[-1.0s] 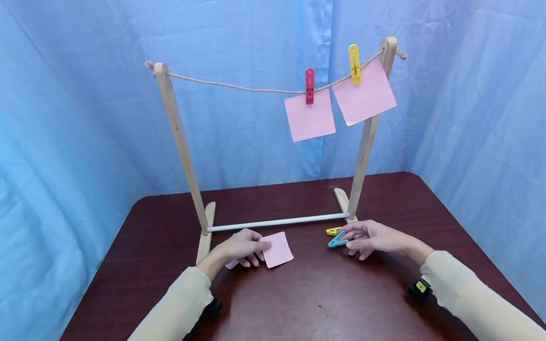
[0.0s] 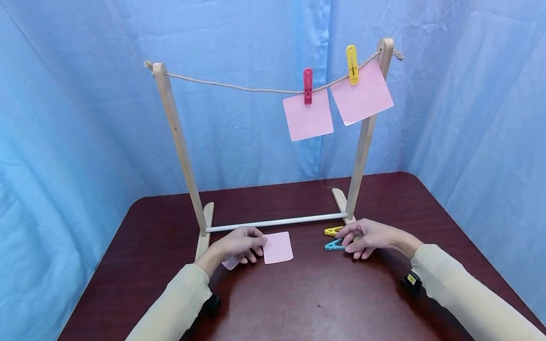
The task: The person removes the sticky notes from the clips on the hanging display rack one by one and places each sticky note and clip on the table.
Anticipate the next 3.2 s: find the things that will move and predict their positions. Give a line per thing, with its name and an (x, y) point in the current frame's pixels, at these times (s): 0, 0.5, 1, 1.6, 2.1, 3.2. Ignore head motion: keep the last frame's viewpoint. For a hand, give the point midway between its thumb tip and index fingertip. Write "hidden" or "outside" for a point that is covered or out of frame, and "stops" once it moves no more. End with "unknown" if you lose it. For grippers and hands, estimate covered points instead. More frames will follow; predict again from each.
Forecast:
left hand: (270, 239) (265, 236) (265, 239) (266, 235) (263, 222) (271, 163)
right hand: (345, 242) (343, 239) (344, 237) (347, 230) (348, 219) (332, 161)

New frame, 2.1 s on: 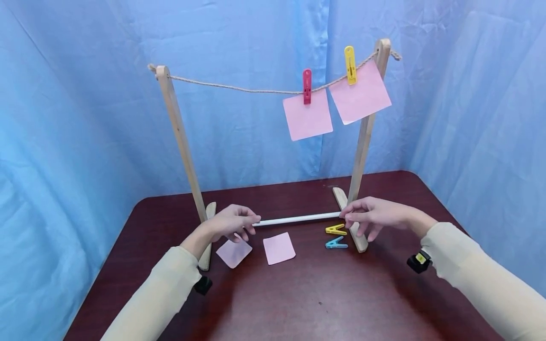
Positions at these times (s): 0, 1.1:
left hand: (264, 221) (272, 162)
right hand: (348, 218) (331, 159)

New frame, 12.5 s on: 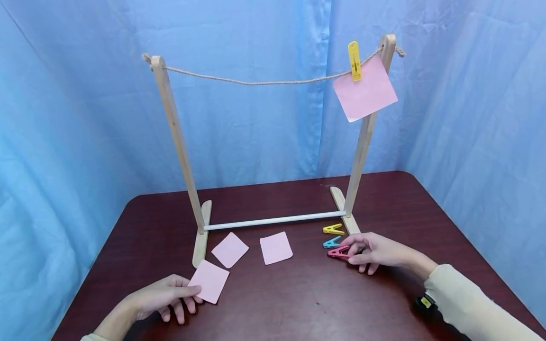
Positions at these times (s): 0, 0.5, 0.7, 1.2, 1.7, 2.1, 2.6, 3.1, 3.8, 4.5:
left hand: (205, 295) (207, 289) (207, 284) (200, 270) (203, 264) (203, 257) (212, 246) (222, 231) (249, 204) (270, 190)
right hand: (348, 253) (345, 253) (346, 252) (352, 244) (354, 234) (357, 225) (357, 219) (355, 210) (347, 196) (348, 171)

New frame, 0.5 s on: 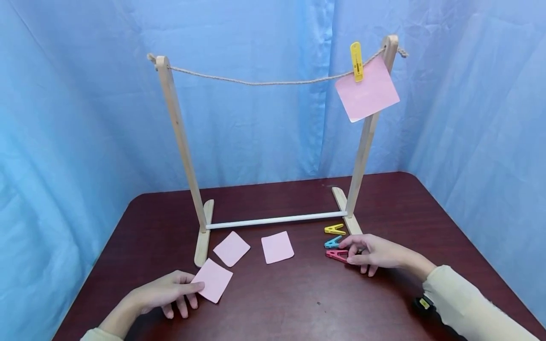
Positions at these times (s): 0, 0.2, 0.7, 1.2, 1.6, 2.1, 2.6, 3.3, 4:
left hand: (208, 288) (209, 283) (202, 269) (205, 262) (205, 255) (214, 244) (224, 230) (251, 203) (271, 189)
right hand: (347, 253) (347, 252) (353, 245) (355, 235) (359, 225) (358, 219) (356, 211) (349, 196) (349, 171)

